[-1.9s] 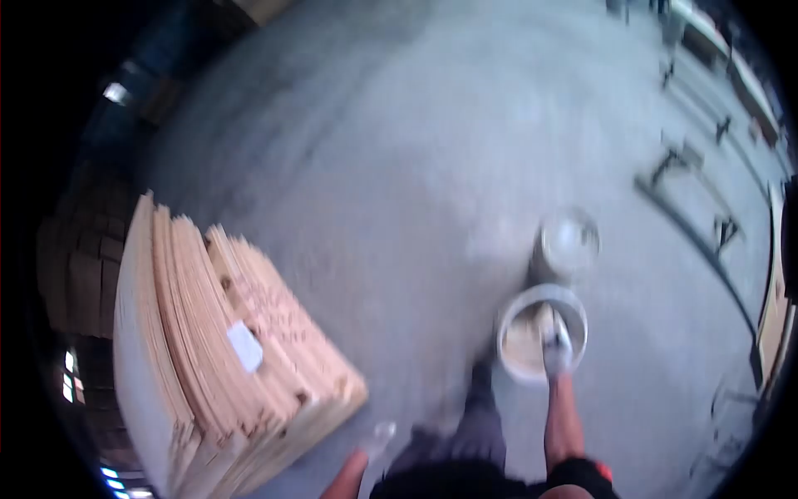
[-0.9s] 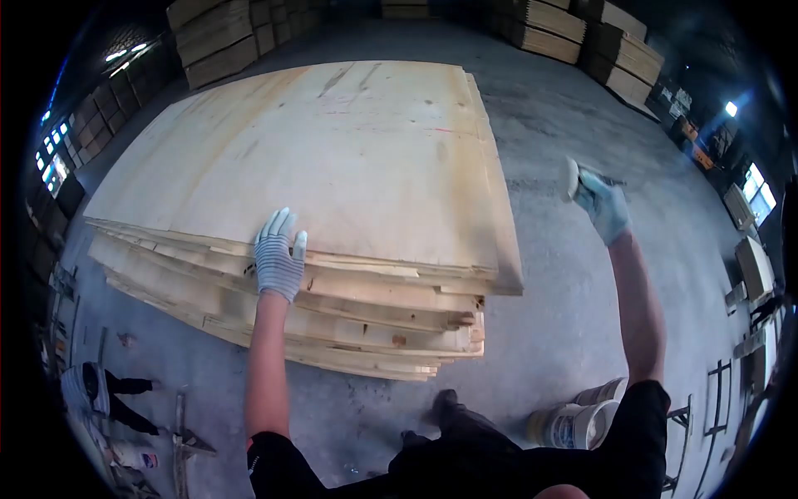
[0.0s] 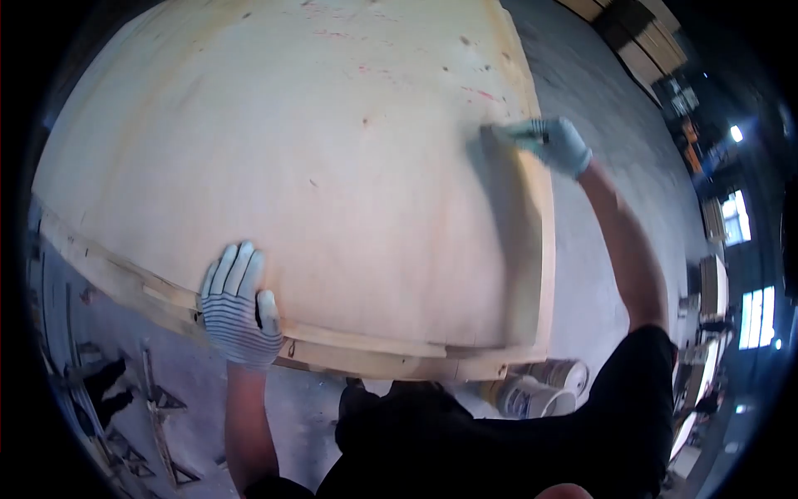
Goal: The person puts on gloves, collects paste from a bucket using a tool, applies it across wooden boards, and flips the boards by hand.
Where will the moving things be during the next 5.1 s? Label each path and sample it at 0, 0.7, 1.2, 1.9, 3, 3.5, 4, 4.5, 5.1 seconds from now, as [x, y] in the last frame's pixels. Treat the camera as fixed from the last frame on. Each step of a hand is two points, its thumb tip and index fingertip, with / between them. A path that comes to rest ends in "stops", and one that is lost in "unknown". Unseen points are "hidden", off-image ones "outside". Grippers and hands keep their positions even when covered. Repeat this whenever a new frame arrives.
putty scraper: [509, 132] [484, 370] [571, 71] [499, 286] [156, 279] [113, 275] [168, 44] [105, 155] [76, 189]
left hand: [266, 289]/[254, 255] [267, 300]/[254, 268] [265, 299]/[259, 265] [271, 296]/[260, 263] [156, 359]/[161, 353] [62, 274]/[60, 259] [63, 229]/[66, 213] [62, 232]/[65, 215] [58, 290]/[58, 282]
right hand: [517, 144]/[509, 131] [504, 377]/[497, 362] [555, 66]/[552, 57] [514, 298]/[505, 286] [154, 286]/[151, 248] [111, 274]/[112, 259] [168, 39]/[171, 36] [103, 163]/[105, 158] [72, 191]/[78, 179]

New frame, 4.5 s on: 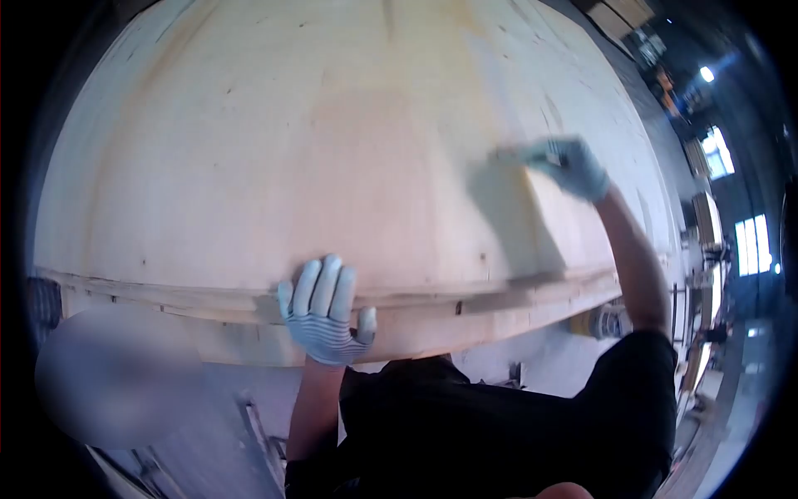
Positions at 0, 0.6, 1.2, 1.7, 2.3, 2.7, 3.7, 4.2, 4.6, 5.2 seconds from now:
putty scraper: [521, 155] [418, 203] [230, 182] [79, 204] [159, 49] [73, 247] [87, 285] hidden hidden hidden
left hand: [368, 307]/[349, 269] [280, 427]/[278, 413] [151, 386]/[153, 375] [61, 296]/[54, 281] [68, 285]/[68, 273] [62, 284]/[63, 269] [78, 340]/[76, 330] [68, 347]/[66, 339] [61, 334]/[62, 330] [65, 276]/[67, 274]
right hand: [533, 166]/[526, 159] [418, 208]/[417, 183] [225, 184]/[228, 168] [72, 207]/[77, 183] [157, 47]/[161, 43] [73, 254]/[72, 247] [86, 294]/[85, 282] unknown

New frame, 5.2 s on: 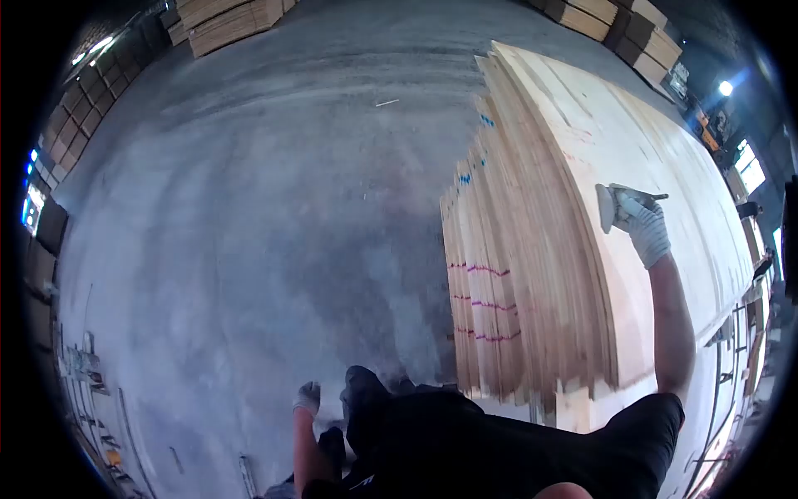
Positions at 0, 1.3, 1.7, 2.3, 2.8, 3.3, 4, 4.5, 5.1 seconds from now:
putty scraper: [614, 205] [543, 64] [514, 38] [595, 89] [541, 35] [543, 44] [679, 188] [620, 80] [607, 61]
left hand: [321, 388]/[318, 384] [340, 102]/[339, 108] [432, 64]/[430, 65] [494, 76]/[490, 78] [610, 96]/[615, 100] [641, 102]/[644, 109] [635, 91]/[639, 97] [633, 87]/[636, 89] [629, 85]/[634, 88]
right hand: [625, 201]/[617, 189] [547, 59]/[550, 64] [513, 38]/[519, 39] [596, 86]/[599, 90] [542, 32]/[544, 34] [543, 46]/[546, 49] [684, 186]/[683, 189] [617, 76]/[620, 79] [605, 60]/[609, 62]

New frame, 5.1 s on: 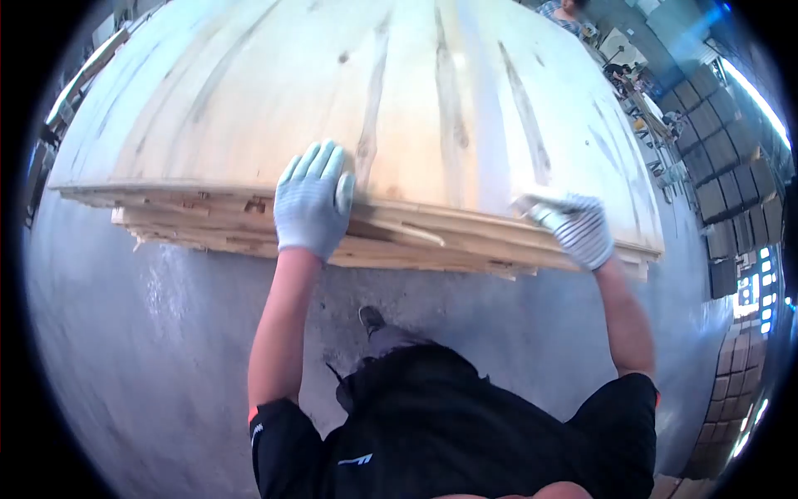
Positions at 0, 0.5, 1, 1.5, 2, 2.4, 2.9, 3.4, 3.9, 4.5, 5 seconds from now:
putty scraper: [534, 202] [600, 140] [376, 45] [205, 44] outside [179, 44] [76, 175] [75, 100] [63, 141] [85, 69] [98, 75]
left hand: [346, 175]/[338, 150] [303, 258]/[295, 229] [182, 264]/[185, 245] [76, 223]/[76, 210] [81, 170]/[90, 160] [82, 172]/[91, 162] [66, 266]/[68, 254] [68, 275]/[71, 275] [73, 288]/[77, 295] [62, 214]/[64, 218] [65, 238]/[67, 244]
right hand: [539, 208]/[530, 193] [598, 136]/[597, 128] [374, 33]/[373, 34] [199, 38]/[209, 33] outside [181, 45]/[179, 44] [73, 181]/[77, 171] [73, 97]/[76, 93] [63, 145]/[65, 140] [85, 65]/[86, 63] [97, 78]/[98, 75]

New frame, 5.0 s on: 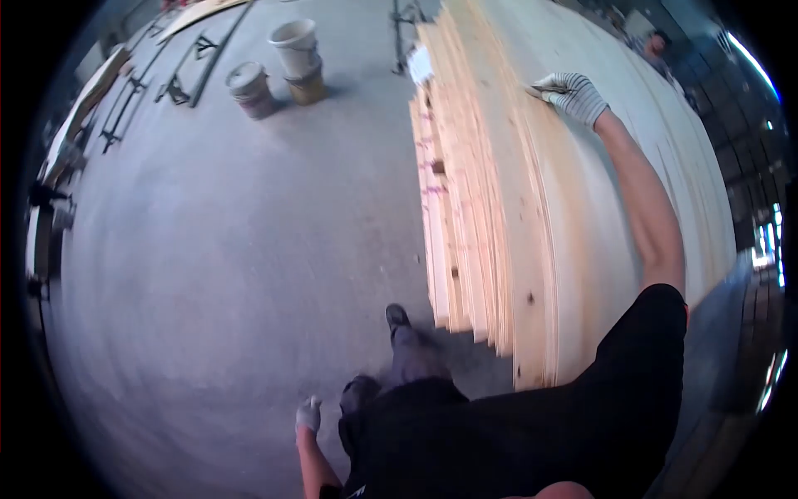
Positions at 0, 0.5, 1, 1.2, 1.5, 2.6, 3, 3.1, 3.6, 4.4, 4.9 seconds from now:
putty scraper: [542, 90] [563, 400] [588, 353] [542, 410] [429, 192] [470, 14] outside outside outside outside outside
large plywood sheet: [617, 156] [617, 156] [617, 156] [617, 156] [617, 156] [612, 104] [580, 66] [562, 49] [503, 2] [514, 27] [522, 4]
left hand: [316, 398]/[318, 401] [335, 362]/[332, 360] [302, 334]/[302, 331] [266, 311]/[266, 310] [292, 178]/[294, 185] outside/[468, 5] outside outside outside [394, 7]/[395, 15] [390, 2]/[393, 6]
right hand: [548, 100]/[539, 90] [567, 407]/[569, 398] [588, 359]/[589, 344] [535, 409]/[542, 390] [426, 194]/[432, 184] [475, 10]/[486, 11] outside outside outside outside outside

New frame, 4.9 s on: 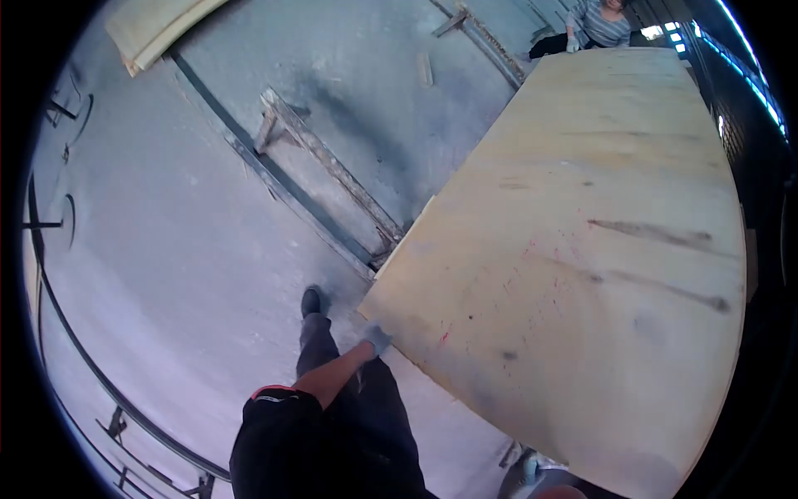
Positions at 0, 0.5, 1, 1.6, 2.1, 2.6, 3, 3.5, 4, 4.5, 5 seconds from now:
putty scraper: [517, 457] [418, 455] [404, 445] [400, 463] outside [372, 461] [385, 472] outside [214, 374] [206, 134] [168, 162]
large plywood sheet: [592, 218] [642, 217] [333, 61] [389, 148] stops
left hand: [395, 334]/[390, 322] [380, 336]/[394, 330] [229, 197]/[248, 199] [276, 266]/[273, 275] [288, 268]/[280, 269] [277, 404]/[261, 392] [270, 416]/[260, 405] [202, 348]/[203, 344] [117, 238]/[126, 236] [68, 190]/[71, 196] [200, 64]/[211, 52]
right hand: [534, 447]/[523, 439] [406, 471]/[409, 446] [404, 438]/[401, 433] [402, 467]/[404, 467] outside [379, 464]/[375, 461] [382, 477]/[383, 474] outside [217, 389]/[228, 360] [208, 146]/[221, 138] [172, 169]/[177, 167]

